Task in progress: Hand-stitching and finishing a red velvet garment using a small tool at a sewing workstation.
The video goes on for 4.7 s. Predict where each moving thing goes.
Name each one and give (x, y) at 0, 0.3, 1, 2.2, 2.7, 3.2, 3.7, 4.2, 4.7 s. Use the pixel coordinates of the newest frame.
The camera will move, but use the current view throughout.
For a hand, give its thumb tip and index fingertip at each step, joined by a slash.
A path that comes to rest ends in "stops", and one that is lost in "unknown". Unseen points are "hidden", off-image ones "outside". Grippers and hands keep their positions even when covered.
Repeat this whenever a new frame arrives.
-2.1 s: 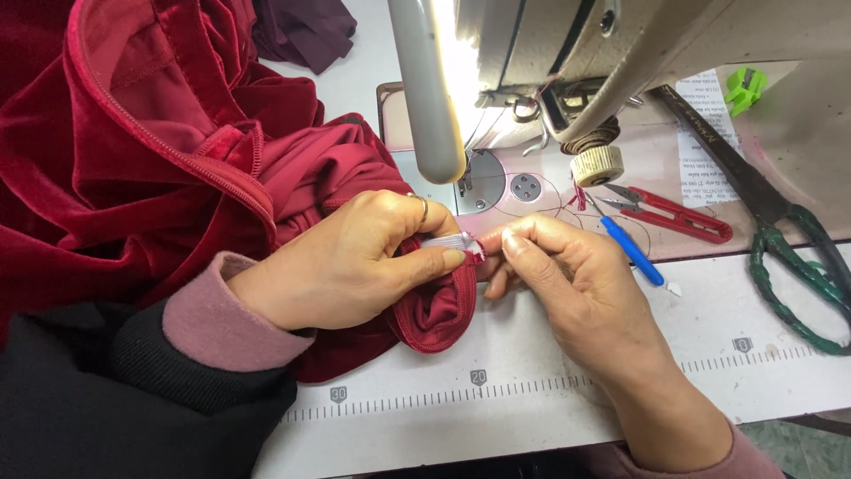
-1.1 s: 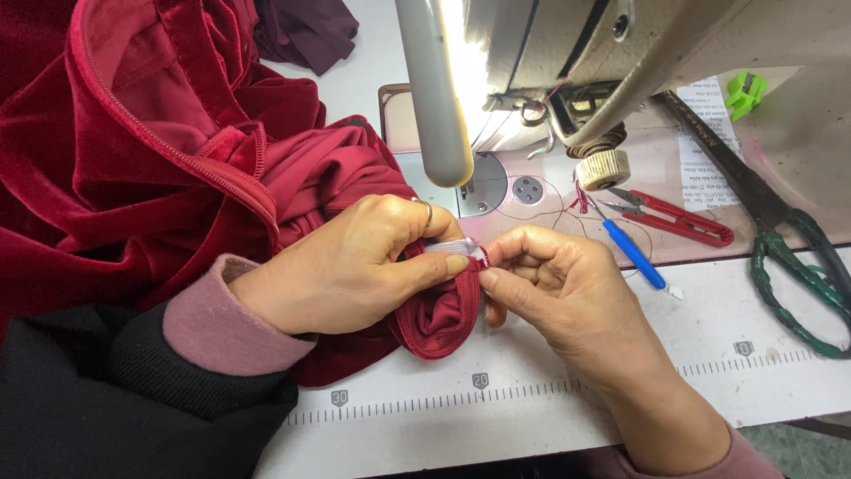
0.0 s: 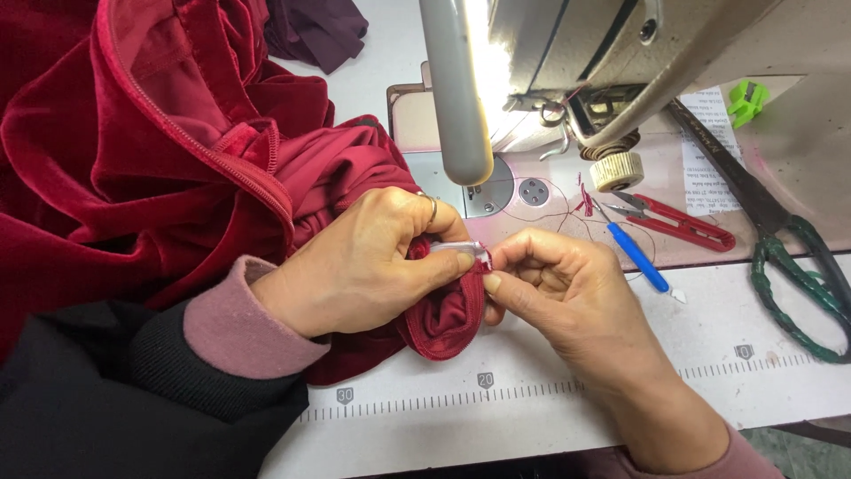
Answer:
red velvet garment: (215, 190) (215, 191) (218, 187) (200, 189) (185, 211) (186, 192) (179, 196) stops
left hand: (466, 258)/(457, 280) (465, 258)/(450, 282) (469, 258)/(459, 276) (489, 270)/(463, 214) (485, 304)/(511, 271) (467, 243)/(491, 245) (484, 260)/(489, 249) (465, 276)/(472, 258) (462, 275)/(475, 254)
right hand: (479, 280)/(484, 278) (506, 266)/(484, 256) (480, 269)/(489, 279) (489, 257)/(498, 266) (512, 249)/(519, 247) (499, 250)/(520, 259) (498, 250)/(506, 263) (488, 244)/(515, 257) (482, 252)/(501, 265)

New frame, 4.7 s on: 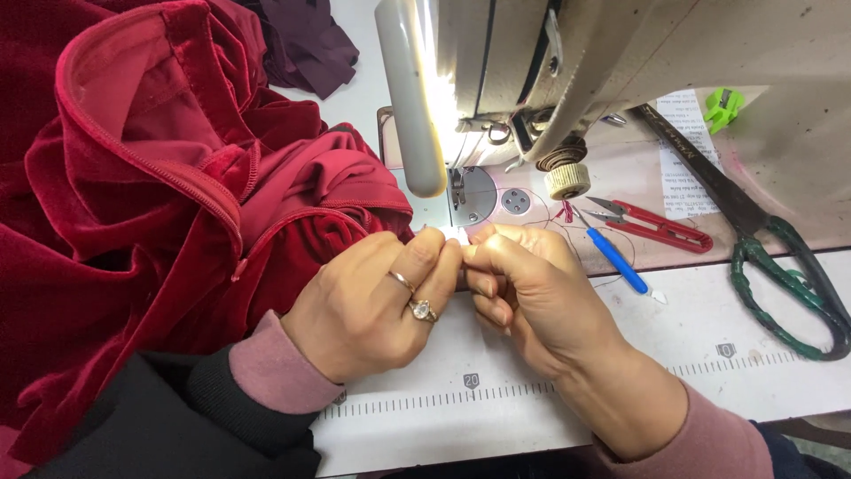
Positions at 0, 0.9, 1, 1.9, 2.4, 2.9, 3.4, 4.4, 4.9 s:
red velvet garment: (190, 200) (193, 199) (196, 199) (204, 201) (200, 209) (197, 217) (203, 209) (198, 206) (203, 200)
left hand: (438, 264)/(451, 247) (437, 252)/(445, 243) (434, 253)/(448, 243) (436, 267)/(449, 259) (500, 384)/(515, 344) (457, 241)/(451, 242) (445, 255)/(452, 250) (464, 256)/(423, 219) (448, 254)/(446, 240)
right hand: (464, 247)/(482, 259) (487, 229)/(492, 248) (480, 241)/(467, 223) (458, 260)/(441, 241) (482, 224)/(485, 231) (502, 227)/(504, 227) (493, 236)/(493, 236) (474, 244)/(468, 240) (467, 245)/(467, 240)

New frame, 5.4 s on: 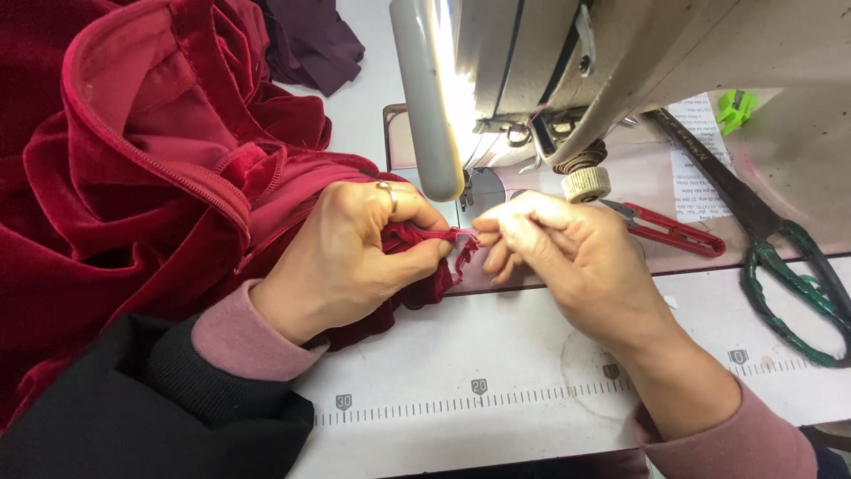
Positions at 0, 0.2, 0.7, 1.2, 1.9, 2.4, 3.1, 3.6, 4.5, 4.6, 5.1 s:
left hand: (439, 244)/(439, 252) (444, 242)/(450, 247) (449, 249)/(452, 253) (448, 252)/(454, 253) (448, 252)/(451, 259) (458, 256)/(458, 258) (449, 240)/(453, 251) (465, 244)/(460, 252) (450, 250)/(459, 251) (452, 248)/(460, 252) (456, 245)/(461, 250)
right hand: (505, 219)/(474, 232) (479, 252)/(463, 251) (473, 256)/(469, 255) (475, 266)/(466, 252) (466, 259)/(473, 257) (471, 252)/(480, 251) (464, 260)/(470, 249) (476, 257)/(478, 249) (487, 246)/(481, 240) (486, 249)/(479, 242) (478, 248)/(485, 239)

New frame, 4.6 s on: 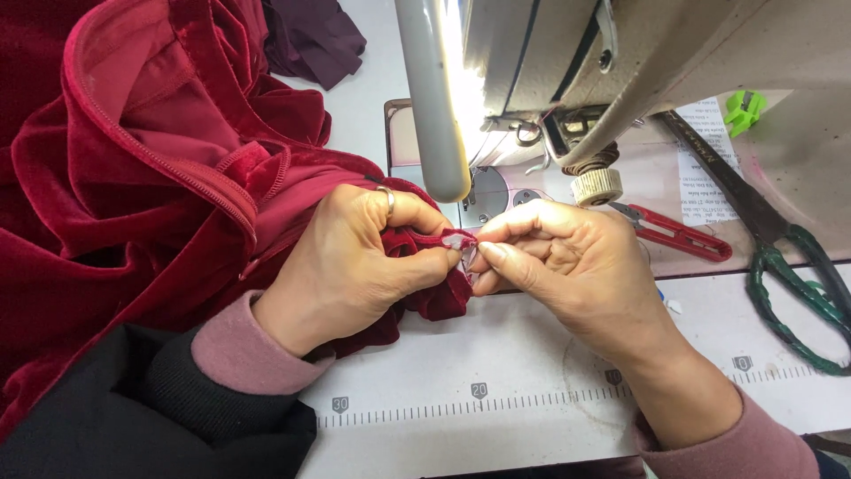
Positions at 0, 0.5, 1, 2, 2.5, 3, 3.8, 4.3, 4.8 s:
red velvet garment: (203, 198) (206, 198) (209, 200) (194, 209) (186, 206) (192, 208) (200, 188) (205, 188) (207, 193)
left hand: (453, 252)/(462, 256) (457, 249)/(463, 253) (454, 255)/(462, 259) (496, 280)/(468, 303) (479, 316)/(513, 261) (513, 364)/(482, 257) (488, 300)/(473, 250) (494, 277)/(492, 260) (497, 281)/(497, 246)
right hand: (488, 252)/(481, 245) (479, 251)/(487, 242) (484, 241)/(476, 239) (485, 265)/(472, 269) (512, 289)/(515, 298) (507, 269)/(503, 273) (510, 259)/(505, 265) (508, 267)/(508, 278) (512, 269)/(511, 279)

